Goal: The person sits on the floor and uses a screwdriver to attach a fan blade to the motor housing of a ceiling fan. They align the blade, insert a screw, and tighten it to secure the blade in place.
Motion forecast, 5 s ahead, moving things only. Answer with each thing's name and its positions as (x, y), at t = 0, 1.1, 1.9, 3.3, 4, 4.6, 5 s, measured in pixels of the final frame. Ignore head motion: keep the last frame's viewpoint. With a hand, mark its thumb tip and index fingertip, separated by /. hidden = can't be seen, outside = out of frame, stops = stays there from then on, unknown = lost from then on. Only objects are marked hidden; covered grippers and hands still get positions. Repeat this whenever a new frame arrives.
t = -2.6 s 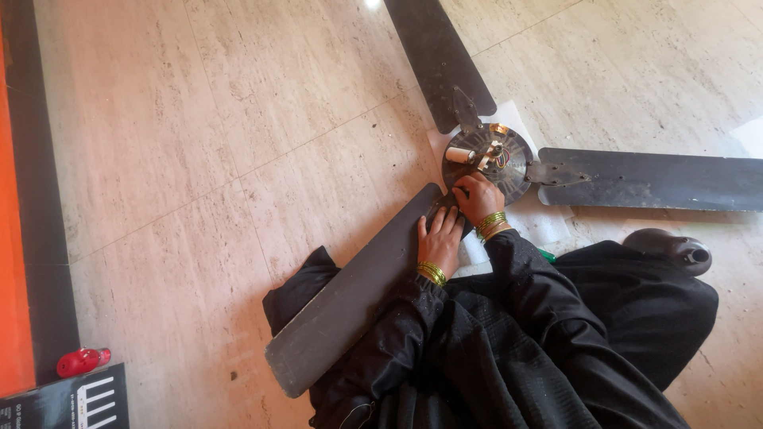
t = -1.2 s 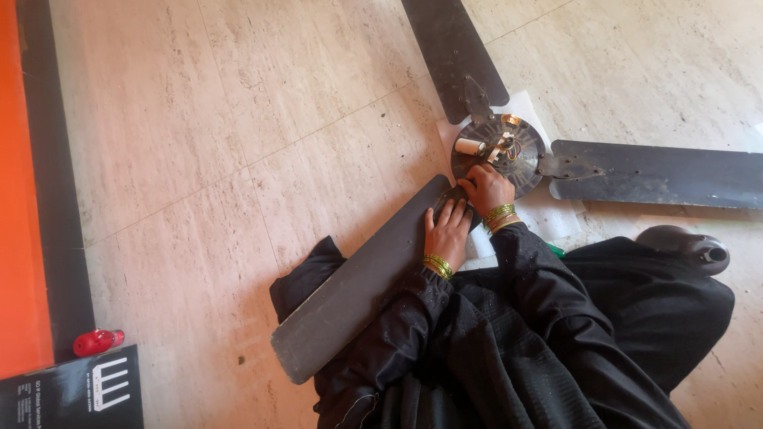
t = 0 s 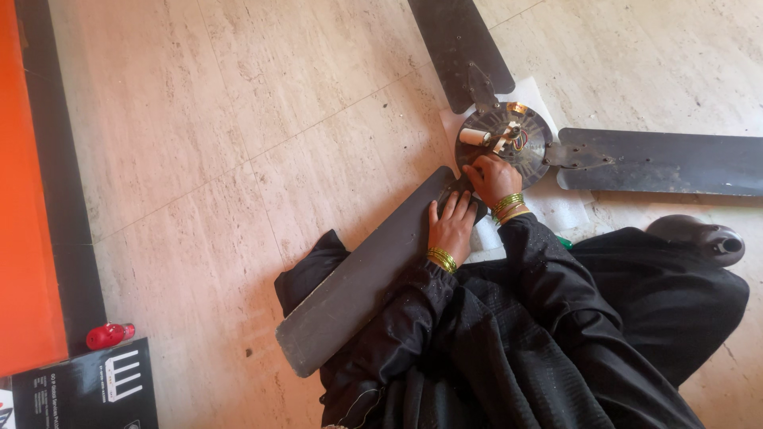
dark grey fan blade: (368, 271) (370, 266) (370, 268) (370, 254) stops
right hand: (466, 168)/(475, 170) (569, 192)/(562, 182) (589, 196)/(584, 172) (496, 184)/(492, 177) (480, 180)/(479, 178) stops

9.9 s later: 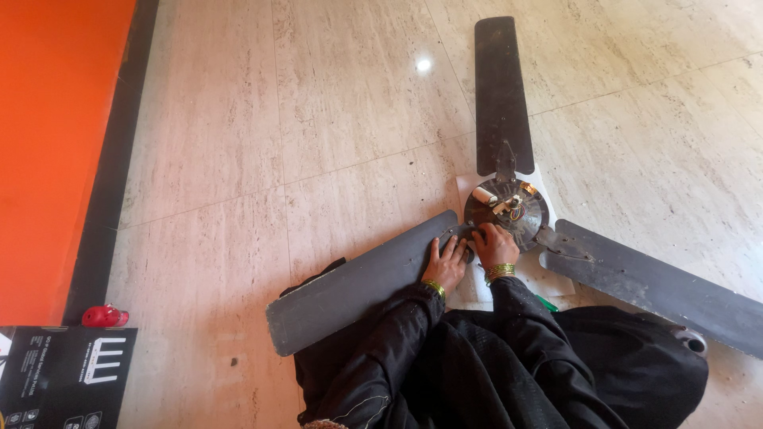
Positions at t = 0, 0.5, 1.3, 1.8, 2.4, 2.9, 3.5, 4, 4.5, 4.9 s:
green-handled screwdriver: (542, 302) (542, 302) (542, 302) (542, 302) (512, 293) (509, 291) (514, 228) (478, 213) (470, 217) (477, 219)
right hand: (475, 232)/(482, 227) (474, 231)/(482, 223) (474, 240)/(470, 220) (467, 223)/(480, 237) (516, 308)/(526, 293) (525, 306)/(526, 296) (526, 232)/(535, 221) (502, 227)/(511, 215) (495, 227)/(504, 217) (502, 225)/(514, 216)

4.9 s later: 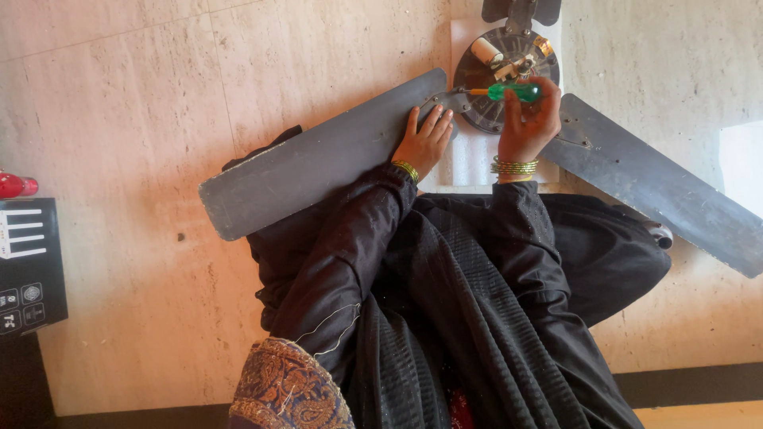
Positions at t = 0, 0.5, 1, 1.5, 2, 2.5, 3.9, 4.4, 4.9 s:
green-handled screwdriver: (502, 92) (481, 84) (491, 76) (492, 78) (483, 81) (482, 86) (492, 83) stops
right hand: (510, 88)/(530, 76) (496, 82)/(503, 56) (502, 68)/(520, 42) (505, 75)/(521, 40) (492, 81)/(502, 49) (493, 92)/(497, 56) (502, 78)/(525, 69) (511, 83)/(514, 58) (510, 77)/(522, 52)

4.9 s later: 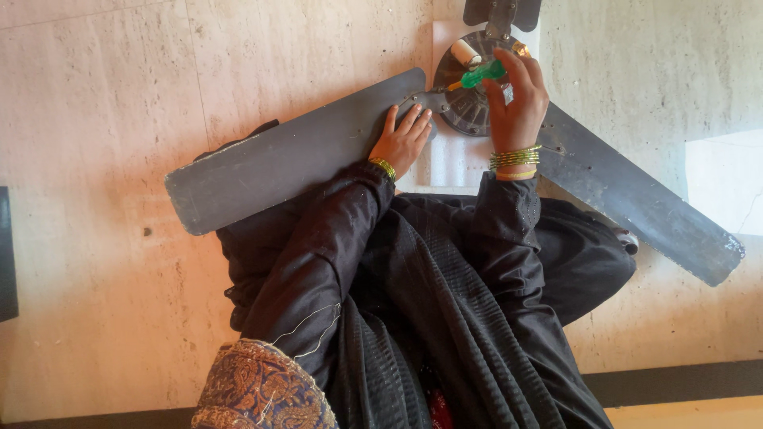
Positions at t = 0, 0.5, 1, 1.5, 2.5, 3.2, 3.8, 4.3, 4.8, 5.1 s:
right hand: (489, 79)/(501, 55) (490, 76)/(502, 56) (478, 86)/(484, 57) (487, 83)/(489, 58) (489, 83)/(491, 60) (483, 78)/(486, 56) stops

